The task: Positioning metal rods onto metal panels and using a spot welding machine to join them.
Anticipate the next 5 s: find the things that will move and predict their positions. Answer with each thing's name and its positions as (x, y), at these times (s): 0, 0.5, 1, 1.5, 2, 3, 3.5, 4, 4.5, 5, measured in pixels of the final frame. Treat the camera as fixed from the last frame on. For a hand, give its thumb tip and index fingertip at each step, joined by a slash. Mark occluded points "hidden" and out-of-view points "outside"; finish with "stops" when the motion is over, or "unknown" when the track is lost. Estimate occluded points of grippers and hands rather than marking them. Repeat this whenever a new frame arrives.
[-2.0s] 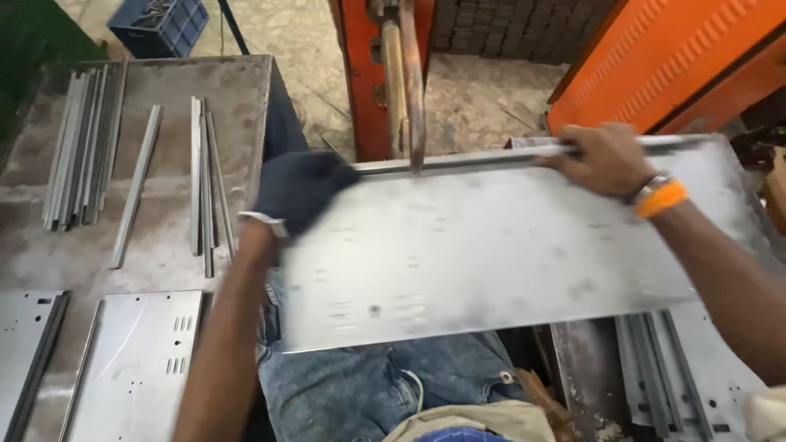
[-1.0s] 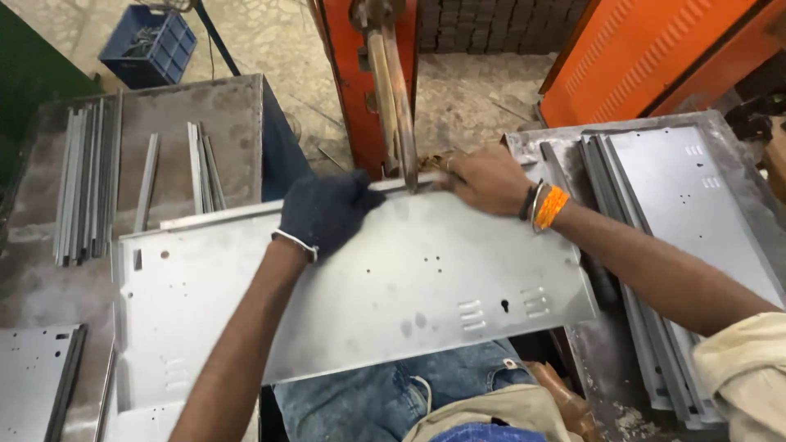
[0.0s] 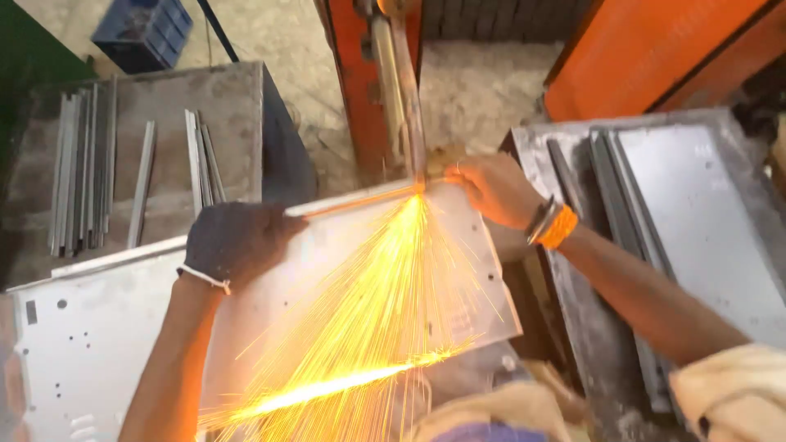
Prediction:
louvered sheet metal panel: (258, 313) (350, 369) (373, 377) (329, 382) outside (189, 387) stops
louvered sheet metal panel: (700, 233) (700, 233) (700, 233) (700, 233) (700, 233) (700, 233) (700, 233) (700, 233) outside outside
long thin metal rod: (313, 212) (366, 255) (385, 264) (526, 226) (453, 270) (511, 294) (675, 295) (658, 286) (694, 285) (661, 262)
narrow metal channel strip: (246, 225) (311, 269) (324, 277) (337, 264) (161, 420) hidden hidden hidden hidden hidden
left hand: (302, 221)/(286, 217) (364, 262)/(340, 267) (375, 286)/(358, 265) (359, 291)/(344, 271) (177, 370)/(177, 375) (412, 241)/(406, 230) (509, 269)/(498, 248) (527, 283)/(523, 271) (555, 298)/(554, 292) (614, 318)/(616, 299)
right hand: (465, 184)/(458, 178) (468, 238)/(466, 202) (436, 254)/(432, 227) (578, 221)/(580, 219) (495, 285)/(504, 282) (511, 307)/(526, 299) (655, 306)/(702, 306) (646, 307)/(672, 295) (682, 299)/(692, 299) (646, 268)/(658, 273)

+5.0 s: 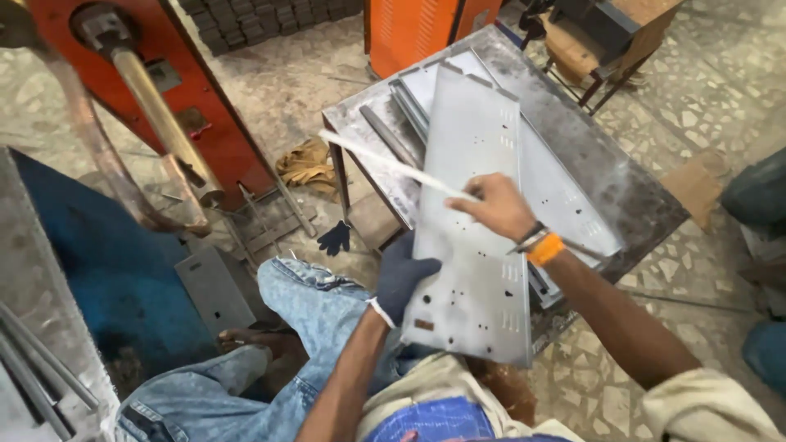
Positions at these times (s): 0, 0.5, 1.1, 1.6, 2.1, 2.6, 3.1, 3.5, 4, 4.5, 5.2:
louvered sheet metal panel: (473, 221) (268, 205) (161, 275) (142, 286) (178, 271) (204, 250) (207, 248) (200, 245) (205, 250) (193, 259) (197, 247)
long thin metal rod: (461, 194) (383, 158) (318, 190) (243, 161) (131, 180) (176, 153) (196, 155) (195, 151) (161, 167) (135, 175) (149, 161)
narrow metal channel strip: (39, 322) (39, 322) (39, 322) (39, 322) (39, 322) (39, 322) (39, 322) (21, 308) outside (1, 350) (40, 334)
left hand: (437, 263)/(440, 244) (279, 325)/(253, 280) (161, 398)/(144, 364) outside outside outside (3, 389)/(3, 387) (70, 384)/(70, 392) outside outside outside
right hand: (450, 206)/(465, 204) (384, 189)/(374, 194) (344, 196)/(340, 202) (253, 166)/(261, 150) (178, 144)/(181, 132) (206, 146)/(217, 136) (223, 148)/(229, 136) (229, 151)/(239, 140) (194, 143)/(198, 132) (153, 156)/(173, 143) (175, 148)/(184, 138)

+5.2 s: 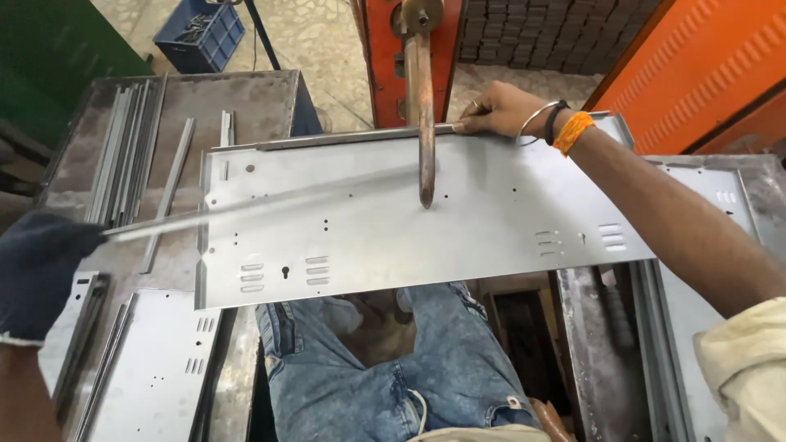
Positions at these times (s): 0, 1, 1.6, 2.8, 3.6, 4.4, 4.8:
louvered sheet metal panel: (424, 211) (421, 218) (429, 217) (426, 219) (433, 226) (447, 278) (513, 266)
long thin metal rod: (430, 130) (423, 134) (423, 139) (419, 141) (428, 142) (461, 190) (514, 181)
narrow metal channel strip: (264, 203) (415, 142) (416, 144) (413, 146) (423, 140) (456, 186) (509, 177)
left hand: (91, 238)/(97, 237) (250, 164)/(253, 166) (262, 161)/(261, 165) (246, 152)/(259, 147) (276, 166)/(275, 158) (295, 213)/(291, 203) (361, 197)/(358, 192)
right hand: (458, 131)/(461, 125) (462, 134)/(461, 122) (451, 146)/(474, 130) (445, 150)/(457, 142) (483, 136)/(497, 132) (504, 185)/(519, 182) (552, 184)/(596, 189)

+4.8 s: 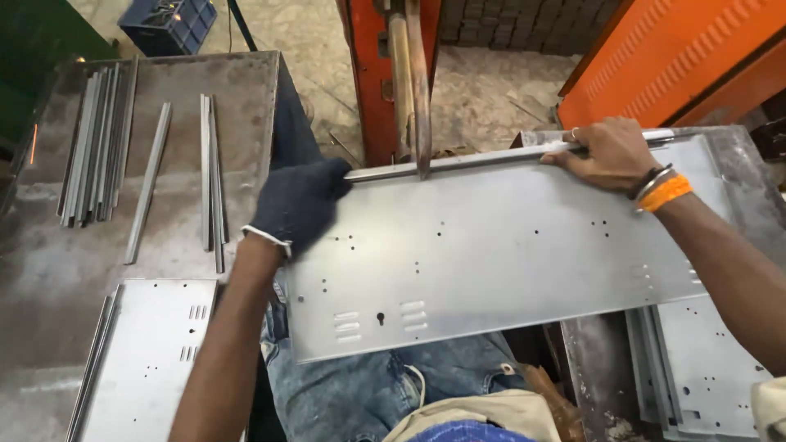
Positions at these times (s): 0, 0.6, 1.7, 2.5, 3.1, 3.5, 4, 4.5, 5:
louvered sheet metal panel: (504, 246) (539, 238) (457, 249) (390, 266) (368, 282) (361, 279) (290, 287) (290, 301) (354, 348)
long thin metal rod: (504, 160) (536, 152) (461, 154) (383, 178) (406, 184) (411, 184) (331, 190) (338, 201) (386, 255)
narrow metal channel strip: (497, 156) (532, 148) (459, 153) (389, 173) (360, 187) (349, 189) (278, 198) (278, 211) (333, 282)
left hand: (347, 182)/(343, 177) (378, 159)/(376, 138) (295, 177)/(285, 164) (183, 156)/(184, 154) (403, 188)/(378, 188) (404, 192)/(379, 192) (328, 197)/(301, 194) (335, 210)/(308, 208) (385, 268)/(348, 271)
right hand: (541, 161)/(584, 165) (574, 156)/(615, 160) (511, 157)/(524, 139) (476, 170)/(487, 161) (454, 178)/(453, 165) (451, 180)/(452, 165) (468, 164)/(466, 164) (463, 180)/(455, 175) (448, 263)/(447, 229)

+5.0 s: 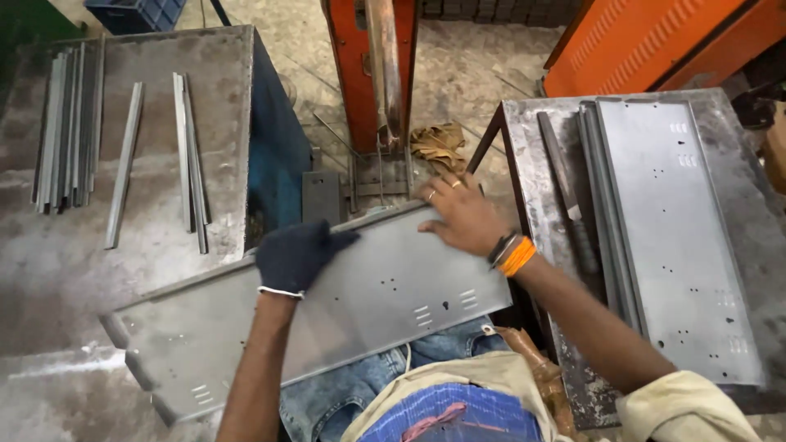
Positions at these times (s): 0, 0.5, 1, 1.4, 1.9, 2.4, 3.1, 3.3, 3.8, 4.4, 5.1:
louvered sheet metal panel: (319, 309) (322, 313) (298, 333) (156, 435) outside stops
louvered sheet metal panel: (675, 239) (675, 239) (675, 239) (675, 239) (675, 239) (675, 239) (716, 221) (683, 211) (664, 219) (467, 158) (378, 169)
long thin metal rod: (356, 225) (344, 239) (476, 216) (386, 260) (372, 278) (635, 270) (656, 291) (652, 274) (657, 222) (553, 167) (563, 121)
narrow metal channel strip: (295, 246) (284, 258) (215, 302) outside (95, 400) hidden hidden hidden hidden hidden hidden
left hand: (356, 238)/(320, 243) (349, 259)/(328, 241) (273, 271)/(261, 269) (67, 423)/(67, 435) (274, 263)/(294, 259) (536, 247)/(537, 248) (549, 268)/(546, 270) (566, 271)/(562, 276) (570, 264)/(572, 243) (405, 262)/(399, 233) (268, 173)/(239, 110)
right hand: (419, 230)/(416, 196) (365, 253)/(366, 211) (505, 220)/(514, 213) (425, 263)/(426, 257) (414, 282)/(422, 276) (625, 252)/(630, 246) (635, 272)/(643, 268) (614, 262)/(633, 261) (651, 223)/(637, 211) (517, 183)/(509, 207) (539, 123)/(537, 118)

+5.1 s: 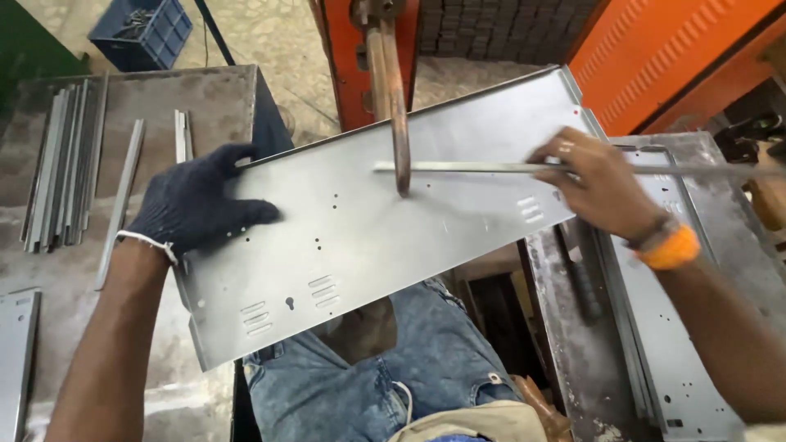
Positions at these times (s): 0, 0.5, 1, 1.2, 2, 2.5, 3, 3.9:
louvered sheet metal panel: (387, 215) (399, 225) (401, 214) (403, 221) (398, 211) (403, 221) (410, 214) (409, 220)
long thin metal rod: (565, 168) (415, 130) (420, 135) (435, 135) (434, 133) (438, 137) (428, 136) (396, 133)
narrow metal channel strip: (181, 141) (181, 141) (181, 141) (181, 141) (169, 184) (155, 186) (141, 193) (369, 150)
left hand: (275, 215)/(249, 152) (260, 187)/(258, 162) (135, 137)/(138, 131) (158, 209)/(159, 212) (183, 275)/(190, 275) (195, 281)/(174, 280) (147, 300)/(158, 292) (258, 190)/(243, 180)
right hand: (541, 170)/(539, 165) (382, 144)/(405, 99) (438, 139)/(435, 129) (446, 144)/(449, 134) (452, 145)/(458, 136) (452, 143)/(453, 132) (448, 140)/(447, 131) (418, 128)/(416, 124)

